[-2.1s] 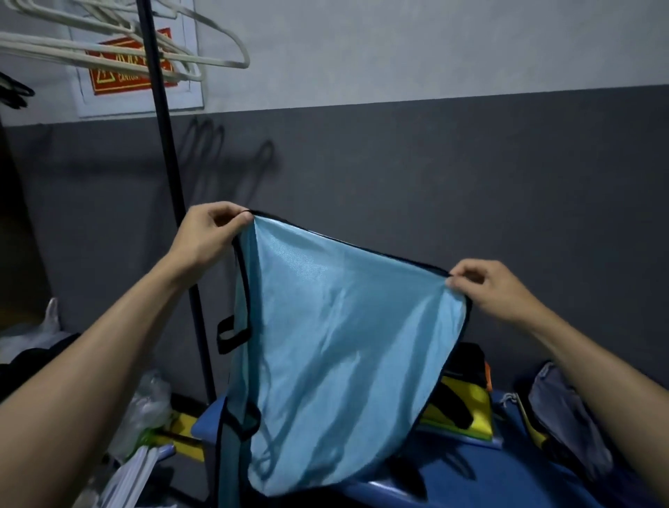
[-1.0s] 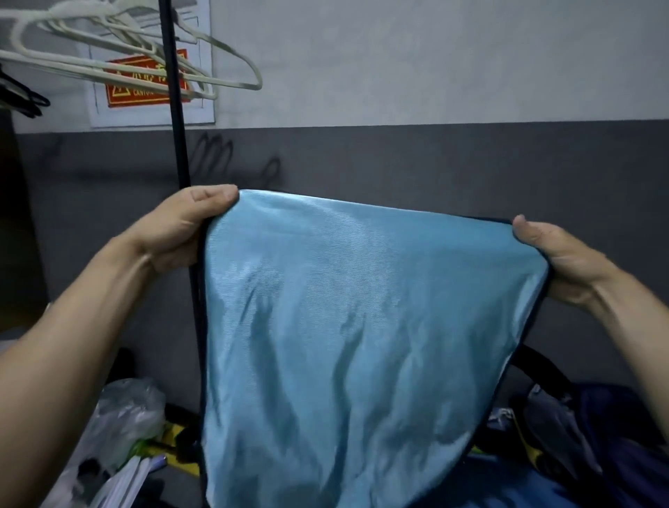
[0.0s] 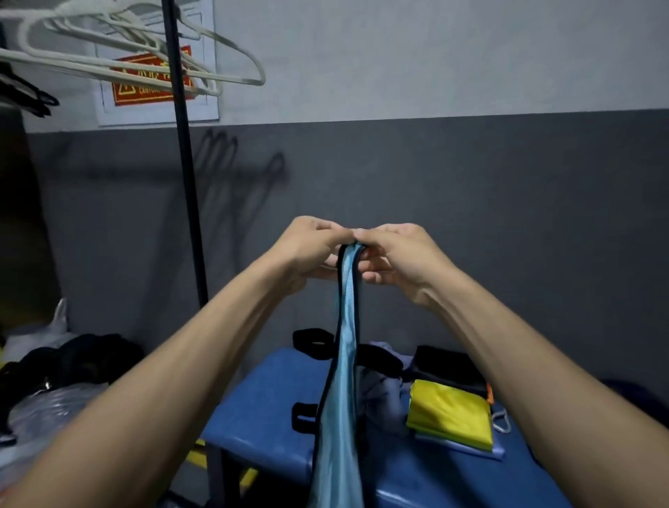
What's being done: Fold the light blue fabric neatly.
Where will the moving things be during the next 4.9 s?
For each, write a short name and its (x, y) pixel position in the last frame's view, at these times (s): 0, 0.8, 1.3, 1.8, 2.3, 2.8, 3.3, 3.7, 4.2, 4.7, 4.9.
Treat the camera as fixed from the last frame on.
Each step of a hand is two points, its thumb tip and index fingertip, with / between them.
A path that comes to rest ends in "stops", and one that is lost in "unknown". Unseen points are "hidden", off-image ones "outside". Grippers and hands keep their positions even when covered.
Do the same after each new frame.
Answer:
light blue fabric vest with black trim: (342, 398) (351, 403) (349, 404) (360, 394) (385, 363) (391, 385) (386, 393) (387, 394) (390, 386) (389, 386) (384, 387)
left hand: (355, 237)/(354, 249) (340, 265)/(352, 261) (351, 272)/(355, 265) (338, 265)/(349, 251) (363, 314)/(372, 305) (340, 285)/(349, 270) (345, 289)/(373, 298) (376, 310)/(357, 321) (311, 300)/(305, 296) (317, 318)/(308, 313) (327, 315)/(307, 302)
right hand: (353, 233)/(355, 243) (345, 267)/(359, 267) (358, 271)/(357, 270) (377, 261)/(369, 260) (405, 258)/(378, 261) (418, 262)/(397, 257) (402, 254)/(379, 249) (409, 254)/(385, 250) (419, 260)/(398, 258) (417, 261)/(395, 258) (415, 264)/(397, 255)

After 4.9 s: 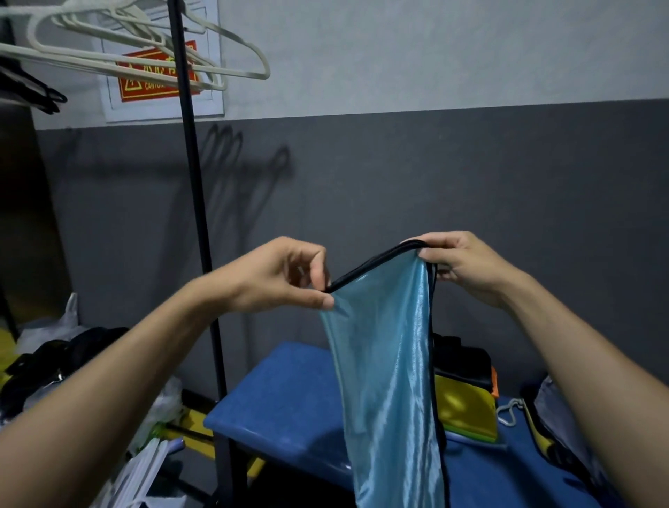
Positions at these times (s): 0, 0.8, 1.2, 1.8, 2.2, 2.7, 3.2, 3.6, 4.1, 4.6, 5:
light blue fabric vest with black trim: (389, 377) (397, 358) (379, 372) (380, 368) (582, 329) (371, 405) (312, 430) (329, 438) (341, 428) (361, 437) (370, 432)
left hand: (332, 305)/(312, 292) (356, 257)/(351, 258) (339, 217)/(337, 216) (403, 206)/(384, 212) (513, 168)/(518, 193) (302, 335)/(292, 352) (240, 371)/(234, 368) (306, 384)/(296, 371) (408, 462)/(402, 447) (493, 488)/(481, 477) (505, 447)/(502, 447)
right hand: (420, 256)/(402, 247) (434, 227)/(426, 216) (447, 236)/(441, 225) (478, 248)/(475, 240) (575, 95)/(590, 82) (341, 324)/(335, 313) (291, 358)/(288, 344) (317, 362)/(306, 358) (474, 429)/(467, 432) (506, 487)/(519, 499) (516, 459)/(508, 467)

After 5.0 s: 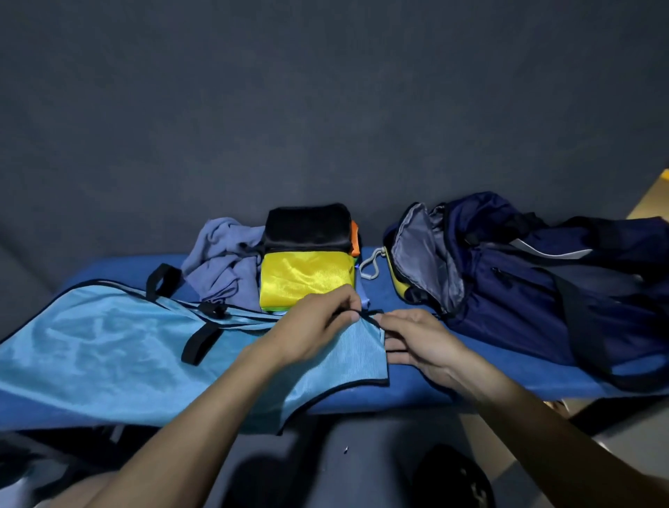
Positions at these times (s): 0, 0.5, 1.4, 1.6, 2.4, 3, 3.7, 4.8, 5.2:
light blue fabric vest with black trim: (188, 361) (197, 360) (199, 362) (197, 364) (213, 382) (212, 367) (219, 386) (139, 381) (121, 359)
left hand: (358, 314)/(355, 316) (380, 315)/(360, 331) (362, 320)/(371, 305) (332, 348)/(335, 348) (246, 326)/(250, 332) (223, 303)/(240, 291) (255, 328)/(245, 333) (171, 337)/(174, 304) outside/(65, 271)
right hand: (372, 319)/(366, 328) (377, 315)/(364, 329) (376, 335)/(374, 339) (377, 337)/(382, 341) (366, 320)/(392, 341) (370, 328)/(379, 344) (379, 337)/(378, 357) (111, 240)/(105, 260) (37, 255)/(40, 264)

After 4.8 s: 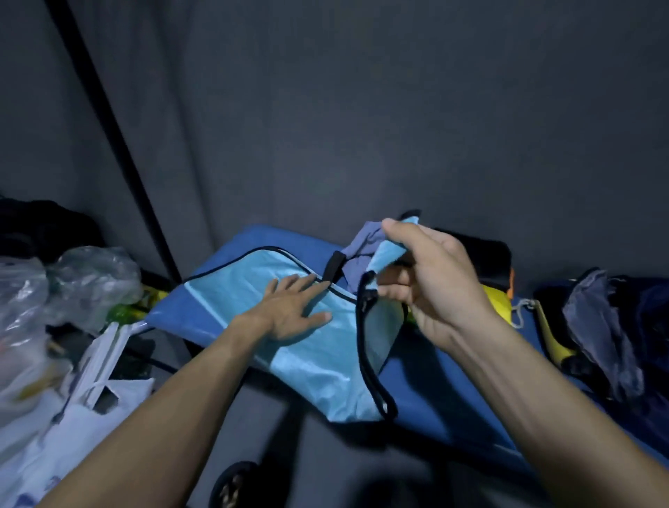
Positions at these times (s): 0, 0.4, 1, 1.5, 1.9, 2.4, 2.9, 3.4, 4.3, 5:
light blue fabric vest with black trim: (319, 346) (298, 320) (288, 320) (287, 320) (282, 317) (282, 318) (280, 320) (298, 334) (279, 315) (258, 303)
left hand: (329, 315)/(327, 286) (243, 201)/(275, 232) (261, 241)/(259, 251) (266, 247)/(259, 251) (258, 244)/(253, 245) (306, 287)/(305, 271) (305, 314)/(305, 277) (325, 322)/(329, 286) (309, 287)/(321, 289) (230, 278)/(236, 275)
right hand: (379, 226)/(379, 242) (268, 214)/(266, 221) (319, 290)/(315, 289) (334, 300)/(328, 291) (340, 299)/(340, 289) (340, 297)/(362, 299) (335, 308)/(348, 310) (338, 327)/(388, 307) (322, 285)/(345, 269) (299, 272)/(295, 255)

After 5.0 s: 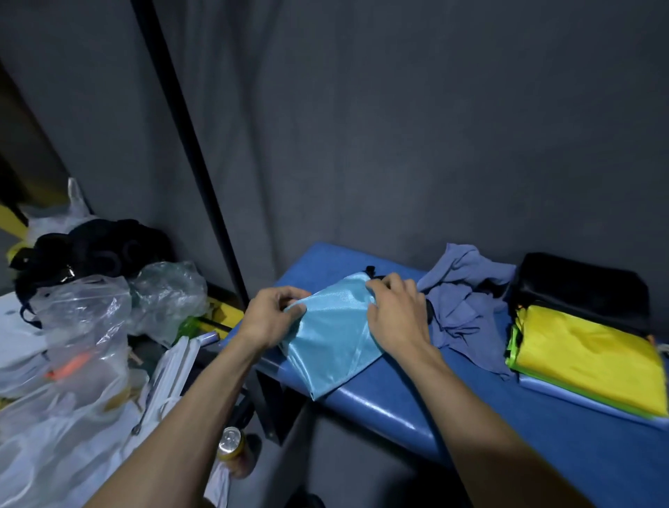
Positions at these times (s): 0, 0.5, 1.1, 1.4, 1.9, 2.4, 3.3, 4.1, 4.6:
light blue fabric vest with black trim: (332, 335) (339, 324) (352, 314) (415, 349) (381, 324) (384, 322) (387, 322) (381, 321) (381, 332)
left hand: (304, 306)/(310, 303) (299, 304)/(300, 301) (329, 317)/(324, 306) (362, 252)/(358, 262) (348, 275)/(337, 284) (431, 349)/(441, 344) (433, 355)/(445, 357) (408, 364)/(407, 368) (331, 315)/(327, 333)
right hand: (377, 301)/(371, 282) (304, 404)/(299, 352) (380, 287)/(382, 309) (448, 238)/(438, 267) (423, 353)/(425, 338) (424, 391)/(437, 382) (442, 422)/(437, 411) (419, 348)/(432, 359) (410, 356)/(409, 367)

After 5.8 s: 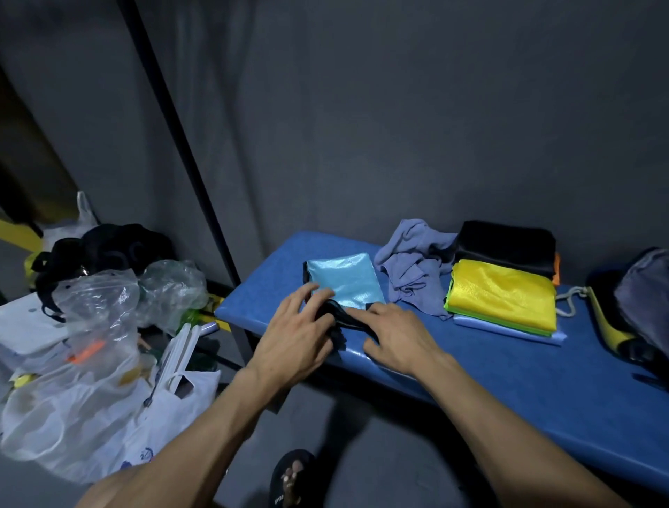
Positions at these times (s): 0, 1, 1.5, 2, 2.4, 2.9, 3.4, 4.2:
light blue fabric vest with black trim: (345, 291) (341, 290) (341, 290) (339, 294) (348, 310) (349, 308) (346, 308) (339, 306)
left hand: (326, 337)/(323, 331) (325, 298)/(318, 308) (323, 299)/(321, 301) (330, 347)/(326, 309) (325, 317)/(327, 314) (325, 279)/(306, 303) (324, 280)/(325, 280) (326, 276)/(312, 290)
right hand: (367, 335)/(346, 302) (352, 336)/(350, 324) (348, 341)/(344, 318) (373, 336)/(357, 313) (378, 320)/(371, 311) (375, 289)/(384, 303) (385, 305)/(384, 308) (378, 284)/(384, 288)

